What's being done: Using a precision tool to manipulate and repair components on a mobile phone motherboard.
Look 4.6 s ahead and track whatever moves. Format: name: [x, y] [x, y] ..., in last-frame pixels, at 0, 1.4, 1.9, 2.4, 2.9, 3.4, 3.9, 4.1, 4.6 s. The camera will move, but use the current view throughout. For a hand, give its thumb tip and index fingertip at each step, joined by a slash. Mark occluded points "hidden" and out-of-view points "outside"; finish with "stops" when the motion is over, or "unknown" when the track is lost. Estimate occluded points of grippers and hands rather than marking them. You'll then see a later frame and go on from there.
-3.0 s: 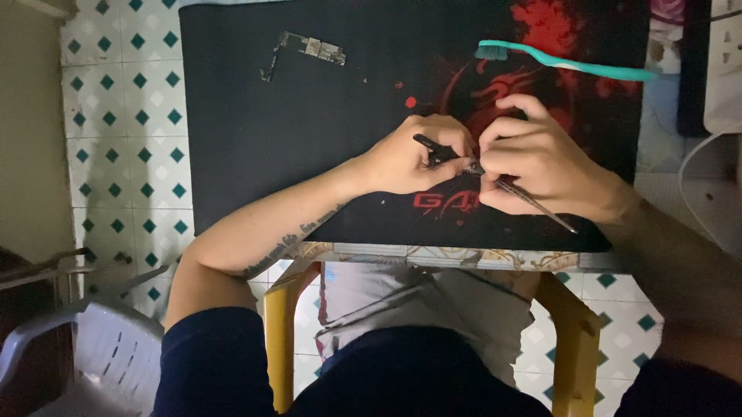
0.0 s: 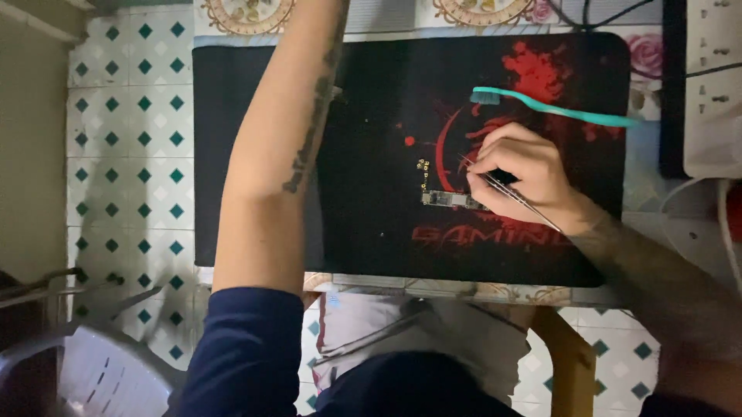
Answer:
black precision tool: hidden hidden hidden [361, 36] [430, 185] [429, 200] [426, 196] [428, 197] [427, 190]
silver metal tweezers: [517, 199] [518, 200] [520, 206] [514, 194] [557, 177] [552, 182] stops
phone motherboard: [450, 199] [450, 199] [450, 199] [450, 199] [457, 206] stops
right hand: [467, 169]/[475, 172] [471, 174]/[477, 176] [477, 180]/[480, 184] [469, 179]/[476, 179] [485, 206]/[506, 200] [488, 211]/[504, 203] stops

